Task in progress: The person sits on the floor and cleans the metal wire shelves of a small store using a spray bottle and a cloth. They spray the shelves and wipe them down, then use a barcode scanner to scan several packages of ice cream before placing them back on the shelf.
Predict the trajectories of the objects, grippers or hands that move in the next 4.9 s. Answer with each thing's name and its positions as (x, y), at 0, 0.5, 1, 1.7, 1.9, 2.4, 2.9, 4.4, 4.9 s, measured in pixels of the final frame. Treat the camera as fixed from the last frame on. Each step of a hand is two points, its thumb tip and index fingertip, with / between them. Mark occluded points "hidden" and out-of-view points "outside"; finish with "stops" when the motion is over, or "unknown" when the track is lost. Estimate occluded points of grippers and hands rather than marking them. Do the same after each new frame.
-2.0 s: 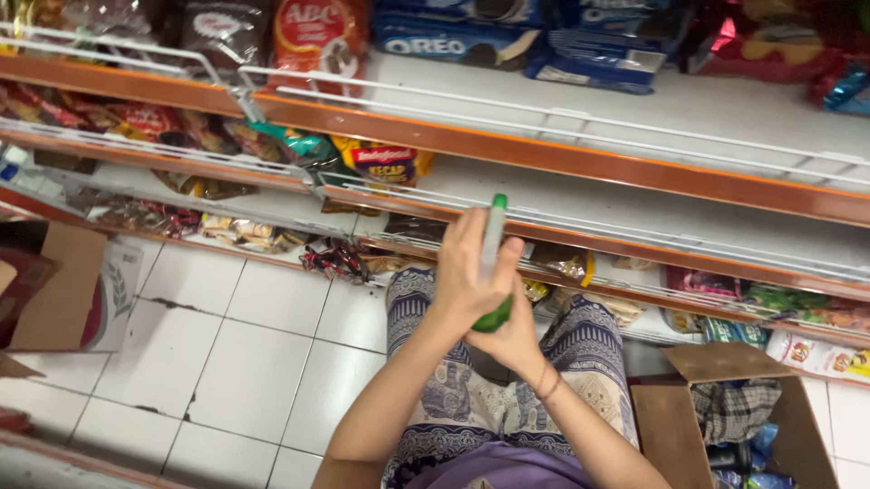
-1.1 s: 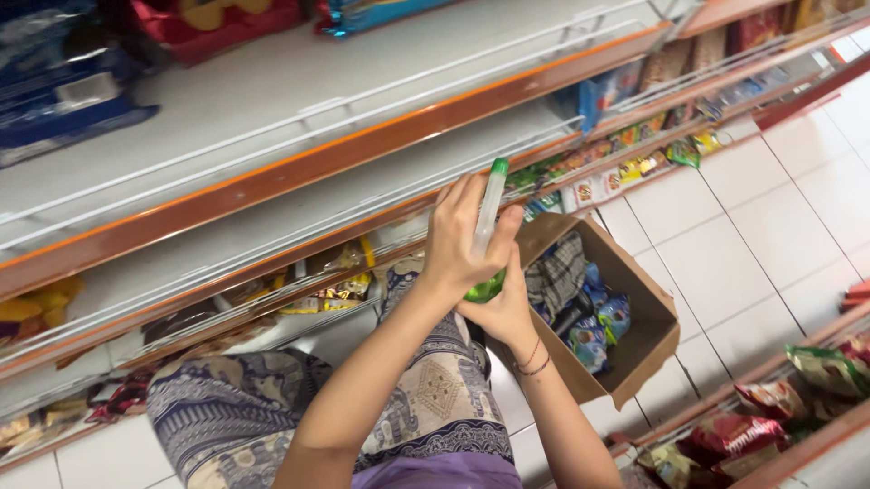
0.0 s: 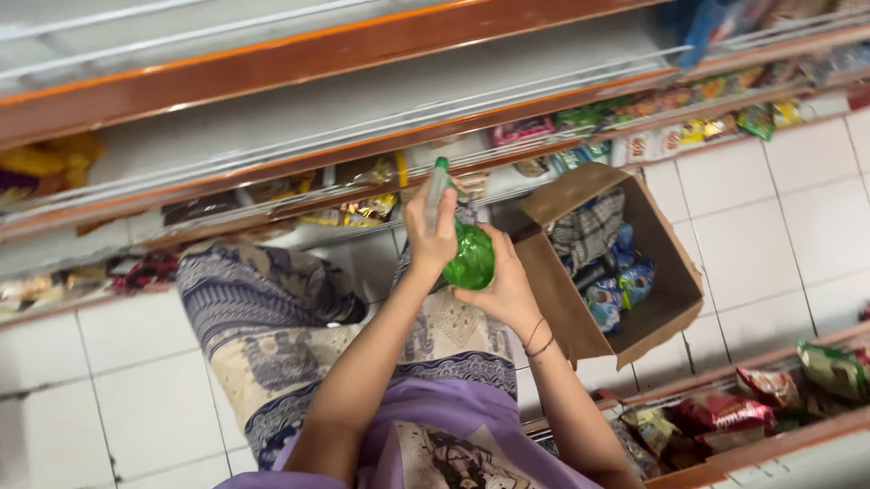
green spray bottle: (462, 244) (345, 271) (261, 301) (261, 289) (337, 258) (546, 263) (576, 266) (553, 256) (546, 259)
left hand: (450, 189)/(458, 186) (283, 230)/(305, 223) (171, 290)/(195, 270) (181, 276)/(185, 245) (290, 241)/(288, 202) (581, 246)/(557, 229) (590, 268)/(579, 251) (554, 267)/(556, 255) (541, 274)/(549, 264)
right hand: (455, 291)/(479, 226) (356, 315)/(346, 246) (289, 340)/(250, 279) (289, 329)/(257, 259) (347, 300)/(345, 227) (507, 276)/(561, 243) (548, 294)/(577, 278) (529, 280)/(533, 270) (558, 279)/(565, 279)

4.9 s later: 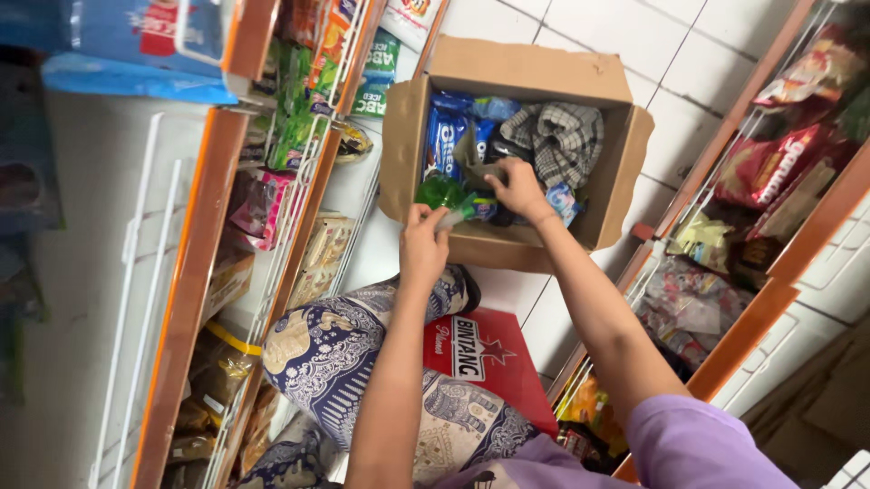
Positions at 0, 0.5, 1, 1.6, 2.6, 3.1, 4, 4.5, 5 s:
green spray bottle: (443, 200) (420, 231) stops
olive green cloth: (474, 159) (497, 217) (335, 455) outside outside outside outside outside outside
left hand: (448, 228)/(447, 208) (442, 245)/(430, 215) outside/(273, 449) outside outside outside outside outside outside
right hand: (486, 178)/(493, 169) (533, 183)/(523, 170) (335, 423)/(323, 405) outside (121, 302)/(121, 298) (36, 409)/(38, 398) outside outside outside

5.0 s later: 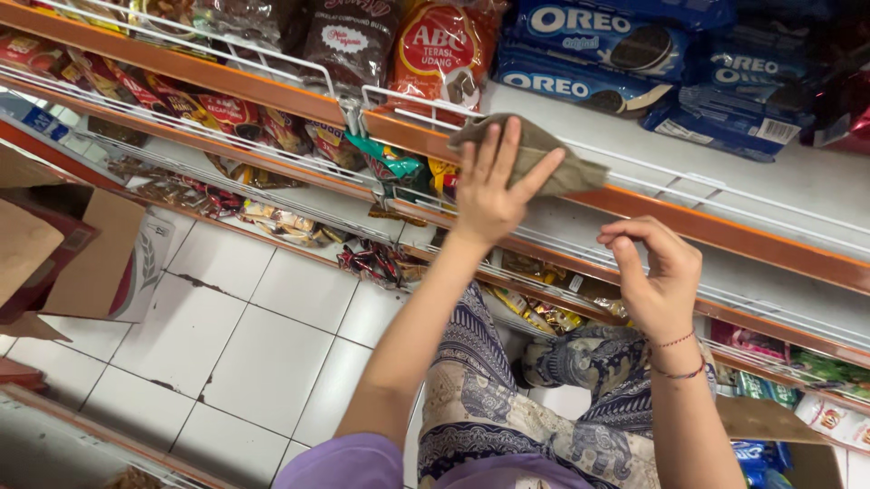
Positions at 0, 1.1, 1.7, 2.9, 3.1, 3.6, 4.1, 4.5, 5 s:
olive green cloth: (526, 155) outside outside (416, 134) (371, 120) (592, 187) (445, 152) (516, 184) (540, 200)
left hand: (521, 166)/(563, 145) (832, 318)/outside outside (409, 157)/(402, 112) (382, 147)/(355, 111) (565, 204)/(597, 167) (431, 179)/(442, 134) (486, 200)/(511, 164) (513, 216)/(535, 174)
right hand: (616, 236)/(608, 232) (840, 359)/(826, 347) outside (616, 243)/(609, 241) (583, 226)/(591, 202) (592, 233)/(621, 192) (588, 250)/(601, 213) (588, 248)/(601, 211) (575, 250)/(593, 205)

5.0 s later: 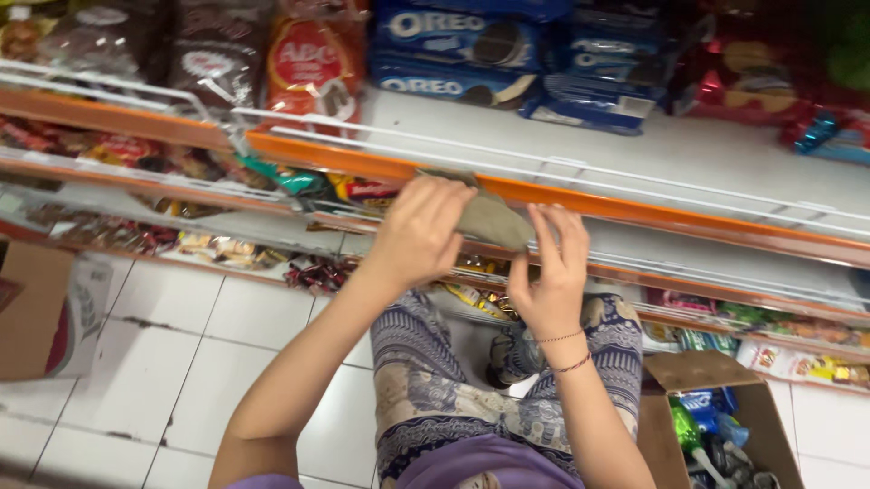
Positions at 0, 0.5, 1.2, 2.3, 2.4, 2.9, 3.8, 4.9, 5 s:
olive green cloth: (480, 212) (702, 270) outside (796, 314) (813, 317) (716, 301) (334, 219) (377, 251) (349, 245)
left hand: (456, 231)/(470, 187) (668, 278)/(701, 241) outside (740, 317)/(787, 307) (754, 320)/(791, 305) (669, 308)/(694, 297) (327, 238)/(344, 212) (363, 257)/(372, 234) (339, 266)/(340, 232)
right hand: (524, 254)/(532, 209) (708, 305)/(731, 274) (790, 407)/(803, 399) (730, 383)/(734, 372) (730, 382)/(734, 371) (703, 362)/(706, 352) (490, 298)/(482, 285) (489, 308)/(482, 267) (483, 308)/(478, 268)

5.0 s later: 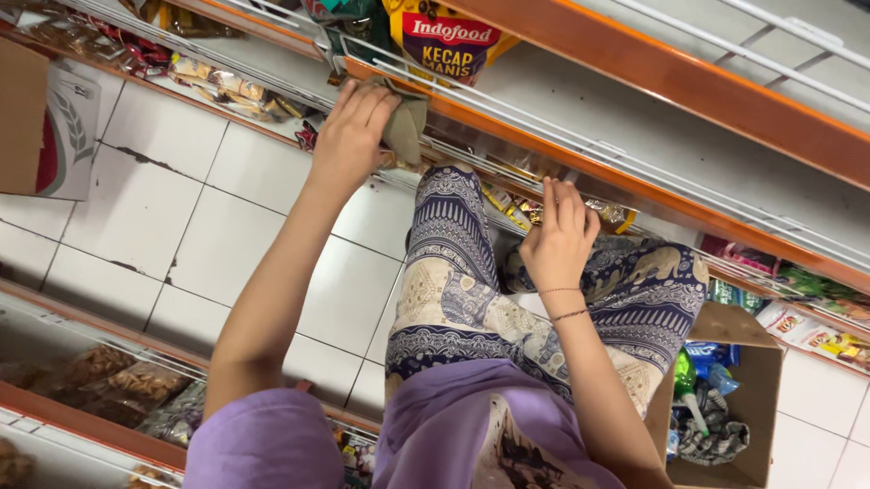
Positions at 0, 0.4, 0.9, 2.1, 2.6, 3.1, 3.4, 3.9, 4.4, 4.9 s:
olive green cloth: (400, 122) (484, 158) (508, 162) outside outside (740, 375) stops
grey checked cloth: (712, 432) (712, 432) (712, 432) (712, 432) (712, 432) (712, 432) (712, 432) (787, 469) outside outside
left hand: (385, 147)/(392, 103) (461, 164)/(476, 144) (479, 163)/(506, 139) outside outside (720, 372)/(733, 370) (716, 371)/(725, 368) (751, 389)/(762, 393) (773, 433)/(802, 432) (852, 452)/outside
right hand: (543, 227)/(549, 179) (535, 227)/(540, 178) (538, 215)/(546, 163) (802, 413)/(843, 410) (734, 425)/(761, 428) (672, 407)/(674, 405) (668, 406)/(678, 412) outside outside outside

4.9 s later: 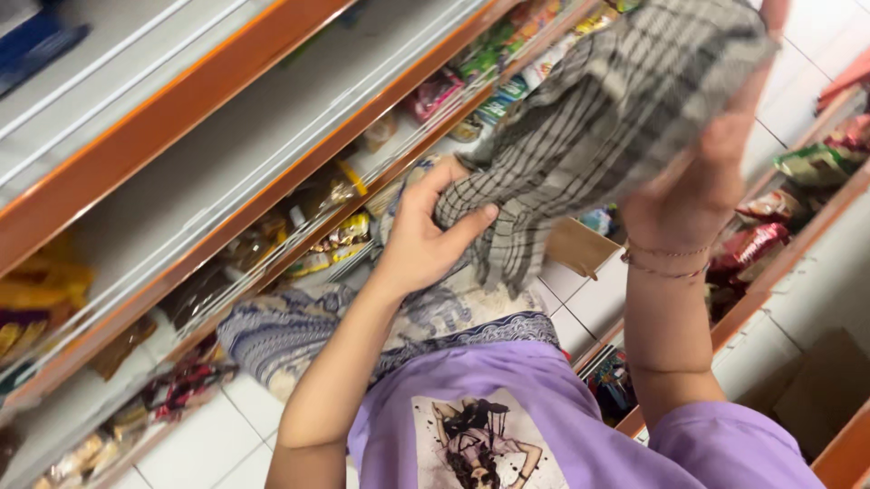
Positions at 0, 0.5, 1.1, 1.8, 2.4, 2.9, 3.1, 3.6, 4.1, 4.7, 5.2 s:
grey checked cloth: (598, 129) (340, 258) (285, 301) (355, 266) (328, 278) (97, 232) (150, 172) outside outside (172, 155) outside
left hand: (493, 216)/(486, 184) (323, 294)/(307, 262) (253, 371)/(178, 320) (361, 318)/(360, 308) (266, 289)/(242, 238) (150, 223)/(101, 192) (186, 170)/(173, 117) outside outside (214, 144)/(202, 119) outside
right hand: (706, 130)/(733, 25) (391, 238)/(367, 240) (321, 292)/(303, 273) (370, 228)/(339, 235) (347, 227)/(309, 233) (280, 171)/(269, 125) (331, 118)/(323, 79) (477, 31)/(475, 2) (540, 19)/outside (318, 104)/(301, 78) (122, 211)/(98, 196)

